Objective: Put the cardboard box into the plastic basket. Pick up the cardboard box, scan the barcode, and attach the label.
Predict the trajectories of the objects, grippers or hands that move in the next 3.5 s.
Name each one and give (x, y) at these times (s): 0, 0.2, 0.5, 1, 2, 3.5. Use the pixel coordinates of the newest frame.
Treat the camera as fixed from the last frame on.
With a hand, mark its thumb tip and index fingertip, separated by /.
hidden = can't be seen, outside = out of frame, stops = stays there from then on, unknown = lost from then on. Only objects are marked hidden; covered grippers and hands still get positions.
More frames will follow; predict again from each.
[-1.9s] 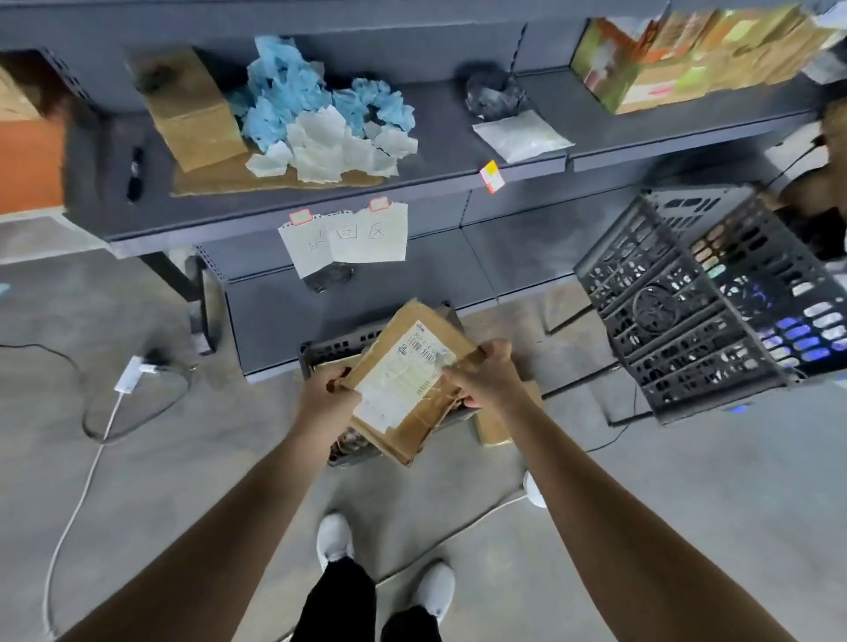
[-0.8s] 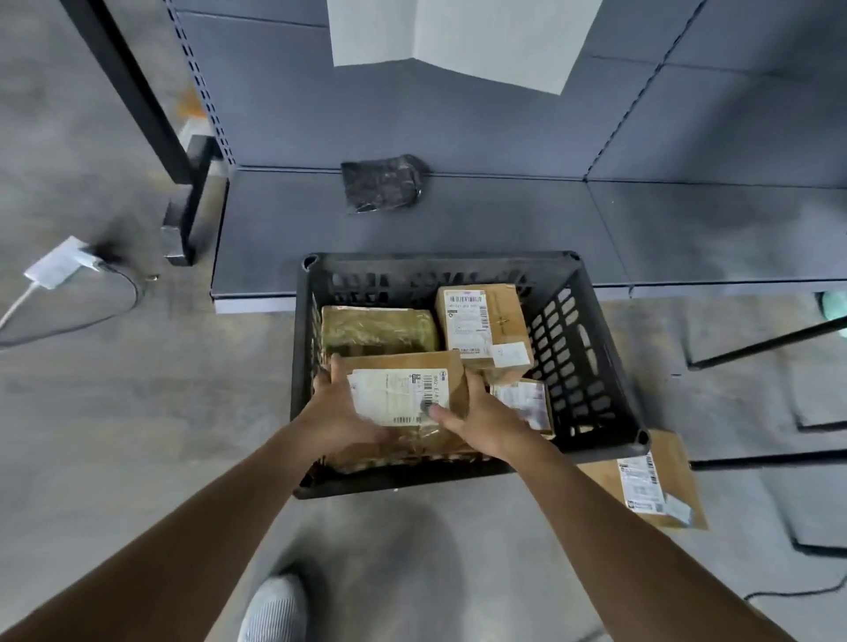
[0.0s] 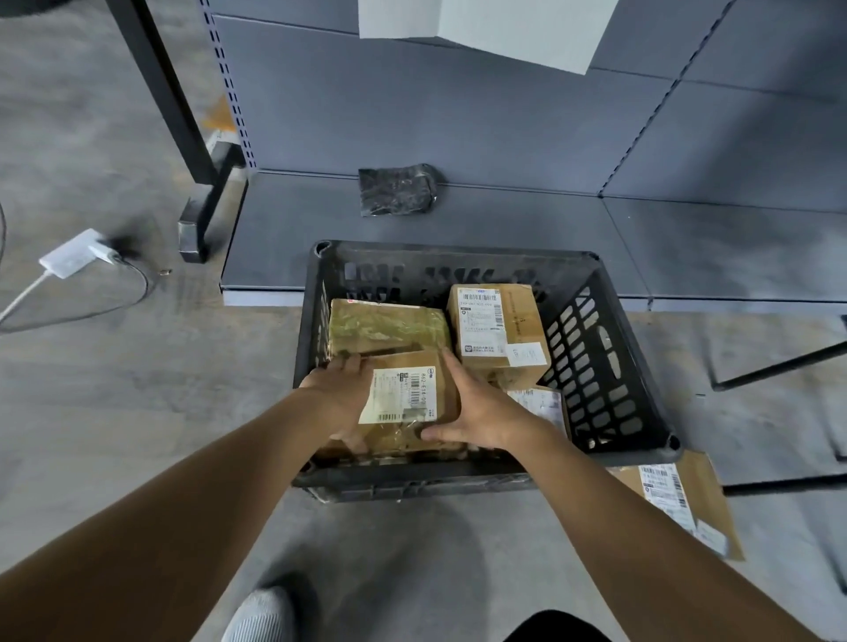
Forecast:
left hand: (360, 453)/(371, 352) (361, 449)/(371, 346) (390, 413)/(365, 277) unknown
right hand: (419, 440)/(442, 344) (422, 429)/(447, 340) (447, 354)/(484, 275) unknown

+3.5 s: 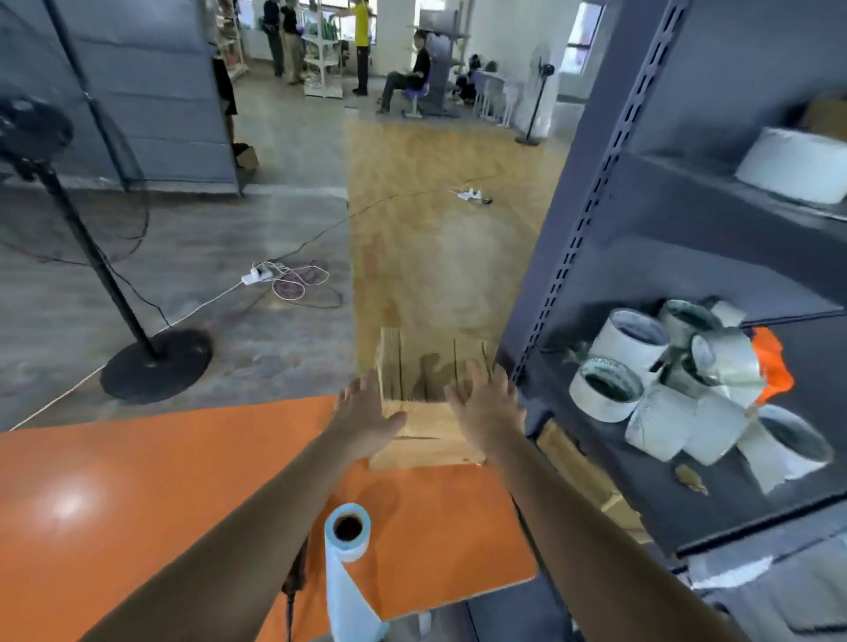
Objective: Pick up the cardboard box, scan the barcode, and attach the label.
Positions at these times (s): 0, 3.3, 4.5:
crumpled taped cardboard box: (427, 381) (155, 534) (195, 493)
black barcode scanner: (294, 569) (294, 569) (291, 519)
left hand: (406, 409)/(371, 362) (96, 596)/(96, 532) (183, 542)/(138, 513)
right hand: (448, 385)/(473, 360) (159, 546)/(206, 491) (282, 511)/(315, 477)

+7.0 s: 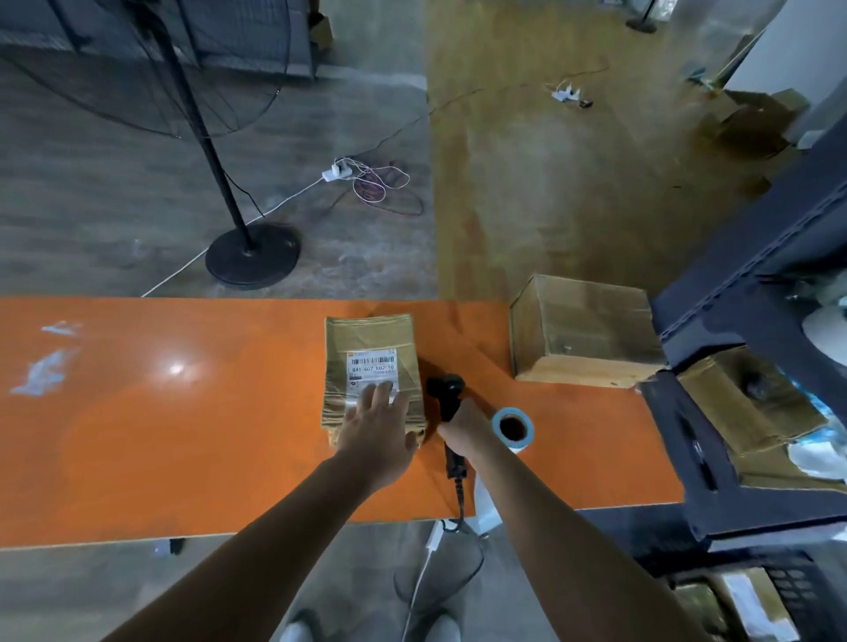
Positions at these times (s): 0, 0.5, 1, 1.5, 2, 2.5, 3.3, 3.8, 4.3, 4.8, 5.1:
black barcode scanner: (450, 417) (452, 442) stops
label roll with trailing blue backing: (511, 429) (510, 441) (489, 386) (468, 353) (433, 349) (437, 350) (446, 350) (469, 373) (522, 438) stops
small white label sticker: hidden hidden hidden (471, 348) (436, 350) (437, 348) (445, 344) (456, 369) (501, 414) (486, 420) (456, 409)
left hand: (415, 427)/(404, 387) (452, 431)/(448, 409) (475, 402)/(469, 391) (464, 380)/(441, 328) (415, 380)/(417, 322) (418, 371)/(421, 314) (418, 326)/(420, 339) (433, 351)/(435, 361) (480, 405)/(481, 408) (459, 412)/(463, 407) (430, 404)/(435, 401)
right hand: (439, 420)/(450, 412) (487, 424)/(499, 406) (499, 395)/(507, 363) (483, 374)/(498, 326) (462, 344)/(456, 323) (465, 342)/(460, 345) (452, 373)/(467, 327) (484, 396)/(490, 360) (530, 446)/(522, 426) (517, 429)/(516, 428) (488, 400)/(483, 410)

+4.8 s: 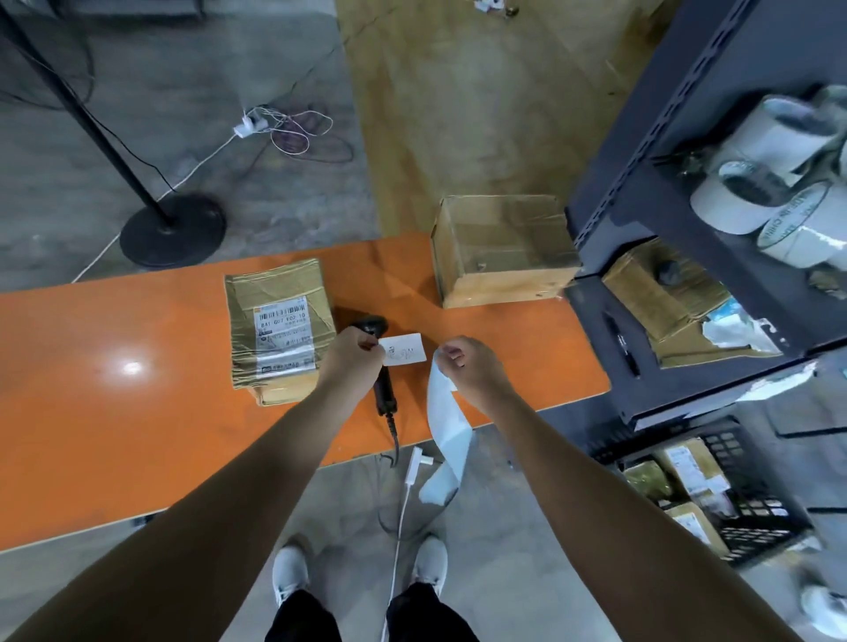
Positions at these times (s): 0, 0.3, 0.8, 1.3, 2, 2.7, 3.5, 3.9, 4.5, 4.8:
crumpled taped cardboard box: (282, 332) (282, 332) (282, 332) (282, 332) (282, 332) (282, 332) (283, 327) (307, 330) (365, 338) (457, 452)
small white label sticker: (402, 349) (369, 344) (310, 350) (305, 357) (285, 296) (286, 285) (286, 284) (313, 278) (374, 264) (497, 372)
left hand: (373, 347)/(379, 341) (339, 344)/(346, 339) (279, 359)/(289, 366) (280, 358)/(273, 349) (258, 292)/(252, 286) (267, 281)/(246, 274) (274, 291)/(236, 296) unknown
right hand: (439, 353)/(441, 353) (402, 330)/(398, 340) (330, 332)/(327, 342) (323, 338)/(323, 346) (308, 283)/(308, 301) (306, 270)/(313, 268) (294, 288)/(312, 275) unknown

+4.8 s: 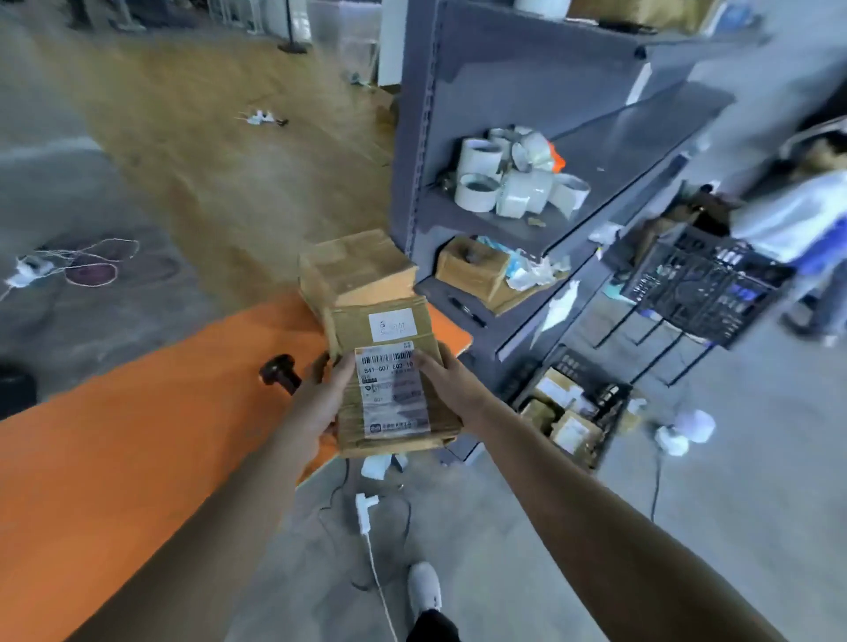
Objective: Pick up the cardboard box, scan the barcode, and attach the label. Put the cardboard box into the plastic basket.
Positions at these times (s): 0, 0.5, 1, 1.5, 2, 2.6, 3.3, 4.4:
crumpled taped cardboard box: (389, 377) (676, 595) outside outside outside outside outside (626, 398)
small white label sticker: (392, 324) (687, 516) outside outside outside outside outside (621, 382)
left hand: (351, 350)/(337, 348) (656, 544)/(626, 532) outside outside outside outside outside (614, 400)/(600, 395)
right hand: (408, 351)/(414, 343) (717, 587)/(715, 568) outside outside outside outside outside (627, 384)/(631, 381)

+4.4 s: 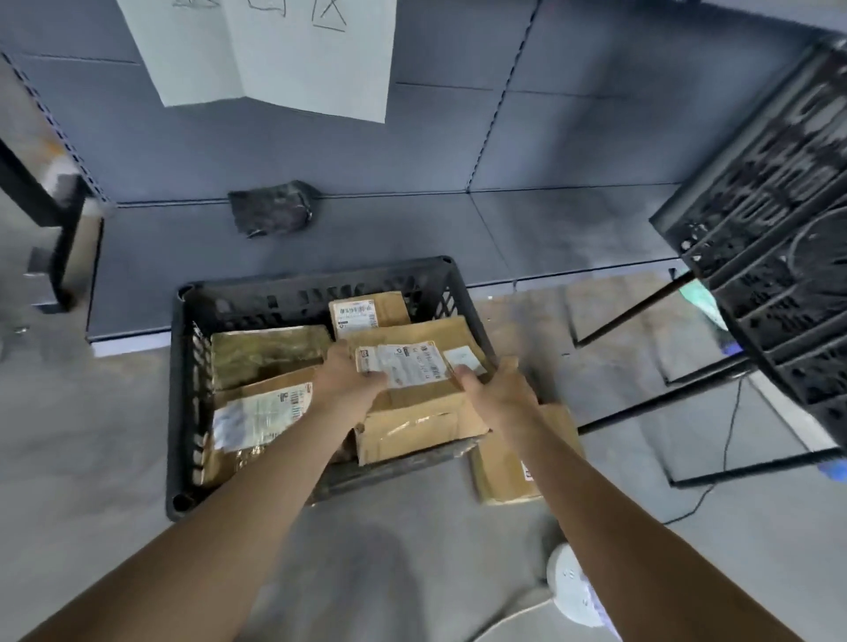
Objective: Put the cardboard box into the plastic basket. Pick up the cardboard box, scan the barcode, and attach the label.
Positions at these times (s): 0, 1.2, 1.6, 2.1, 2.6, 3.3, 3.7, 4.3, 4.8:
small white label sticker: (462, 359) (457, 387) (442, 368) (443, 388) (448, 393) hidden hidden hidden hidden
left hand: (383, 376)/(365, 345) (398, 428)/(372, 383) (378, 398)/(363, 371) (401, 431)/(367, 364) (401, 430)/(362, 358) unknown
right hand: (460, 364)/(486, 368) (447, 359)/(466, 326) (437, 351)/(449, 323) (421, 396)/(448, 356) (428, 401)/(447, 360) unknown

